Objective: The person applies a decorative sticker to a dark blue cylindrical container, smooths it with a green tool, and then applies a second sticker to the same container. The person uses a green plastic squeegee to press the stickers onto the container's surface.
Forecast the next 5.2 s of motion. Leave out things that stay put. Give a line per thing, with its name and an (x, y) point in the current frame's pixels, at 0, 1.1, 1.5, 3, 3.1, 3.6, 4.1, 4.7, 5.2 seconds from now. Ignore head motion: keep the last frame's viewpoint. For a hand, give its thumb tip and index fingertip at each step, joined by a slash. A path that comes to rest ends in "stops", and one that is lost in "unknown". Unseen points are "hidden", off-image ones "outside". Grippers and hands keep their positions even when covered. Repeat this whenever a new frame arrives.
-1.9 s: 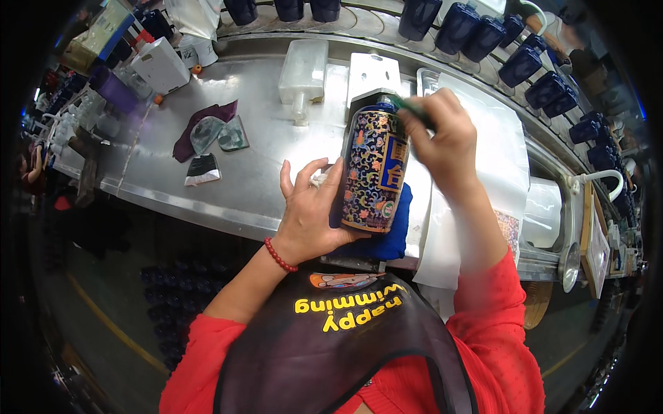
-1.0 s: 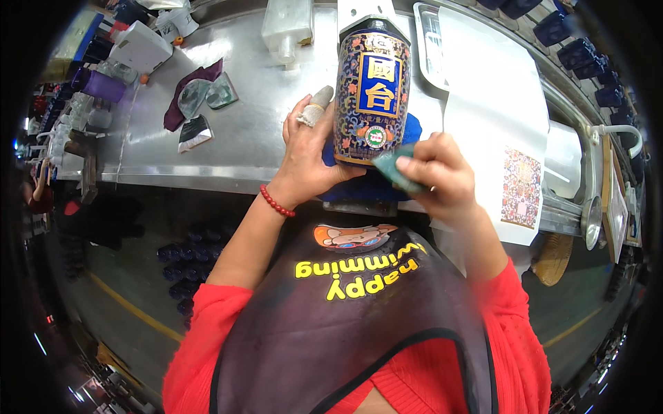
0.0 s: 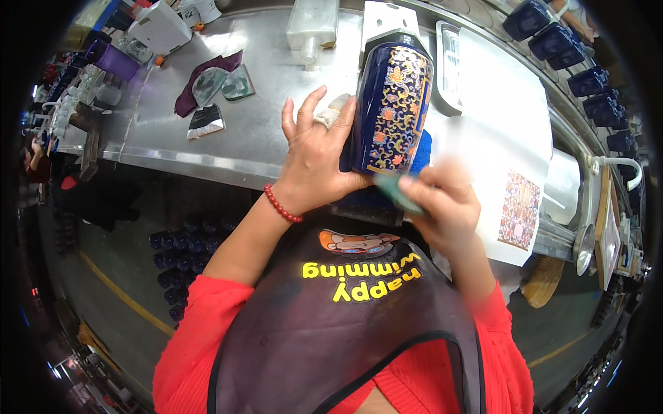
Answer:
green plastic squeegee: (399, 191) (425, 164) (436, 135) (441, 97) (371, 153) (393, 179) (424, 181) (364, 75) (397, 81)
left hand: (376, 181)/(351, 97) (369, 154)/(352, 104) (375, 169)/(351, 106) (383, 189)/(360, 108) (385, 182)/(363, 105) (380, 182)/(355, 106) (355, 186)/(368, 152) (362, 186)/(356, 142) (381, 183)/(347, 109)
right hand: (407, 202)/(406, 183) (426, 153)/(430, 121) (442, 119)/(446, 87) (433, 109)/(435, 92) (398, 168)/(388, 144) (420, 201)/(403, 182) (423, 206)/(423, 186) (387, 69)/(393, 60) (406, 113)/(408, 102)

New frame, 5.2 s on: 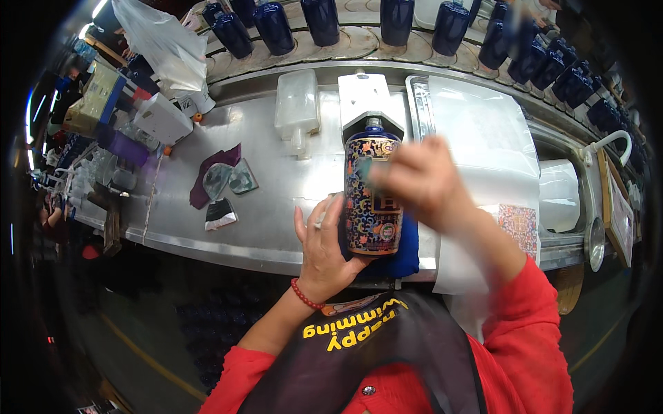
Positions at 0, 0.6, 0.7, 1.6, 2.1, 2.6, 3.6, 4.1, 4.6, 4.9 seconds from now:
green plastic squeegee: (370, 173) (420, 122) (382, 144) (406, 147) (427, 176) (435, 175) (418, 193) (416, 199) (416, 196) (418, 192)
left hand: (379, 254)/(338, 197) (381, 253)/(354, 200) (380, 255)/(362, 203) (381, 258)/(351, 198) (381, 234)/(358, 150) (387, 257)/(398, 186) (395, 282)/(403, 240) (405, 238)/(385, 151) (388, 274)/(373, 196) (407, 288)/(404, 241)
right hand: (383, 198)/(381, 190) (402, 146)/(403, 136) (398, 139)/(400, 128) (409, 138)/(406, 123) (433, 161)/(429, 146) (441, 160)/(437, 145) (418, 182)/(417, 169) stops

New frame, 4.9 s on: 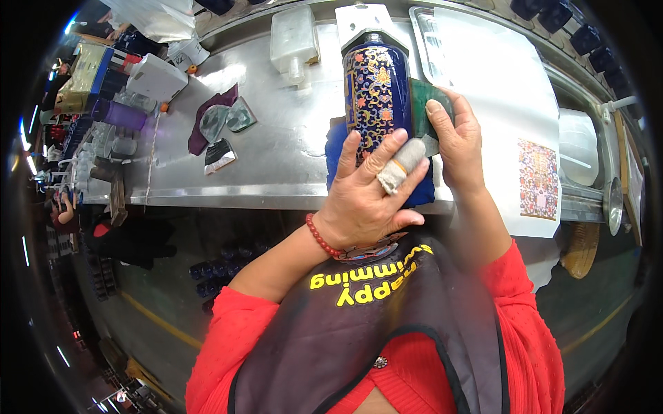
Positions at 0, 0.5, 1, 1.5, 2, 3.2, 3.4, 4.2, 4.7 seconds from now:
dark blue bottle with decorative label: (377, 107) (367, 106) (354, 106) (354, 106) (373, 105) (369, 109) (379, 121) (384, 124) (385, 123)
green plastic squeegee: (429, 114) (447, 115) hidden hidden hidden hidden hidden hidden hidden
ornate floral sticker: (538, 179) (538, 179) (538, 179) (540, 183) (542, 181) (535, 95) (468, 48) (470, 19) outside
left hand: (421, 219)/(416, 166) (381, 175)/(386, 123) (377, 173)/(348, 118) (378, 174)/(349, 119) (385, 175)/(358, 115) (383, 174)/(360, 113) (384, 183)/(347, 121) (387, 192)/(350, 122) (439, 86)/outside
right hand: (431, 103)/(427, 90) (449, 114)/(451, 94) (542, 153)/(552, 150) (545, 152)/(557, 153) (549, 153)/(557, 152) (552, 58)/(552, 63) (493, 39)/(501, 42) (487, 10)/(490, 6) (494, 27)/(515, 28)

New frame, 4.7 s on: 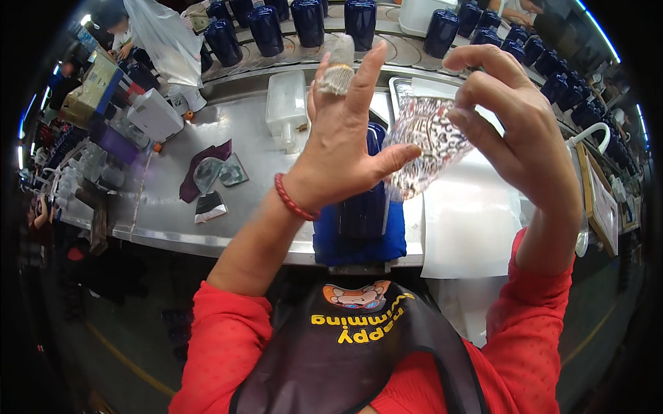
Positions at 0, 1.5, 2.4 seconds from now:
dark blue bottle with decorative label: (364, 191) (364, 191) (360, 175)
ornate floral sticker: (425, 143) (360, 180) (360, 178)
left hand: (412, 161)/(392, 56) (334, 149)/(330, 126) (358, 203)/(346, 143)
right hand: (458, 113)/(474, 112) (389, 159)/(389, 126) (381, 203)/(386, 146)

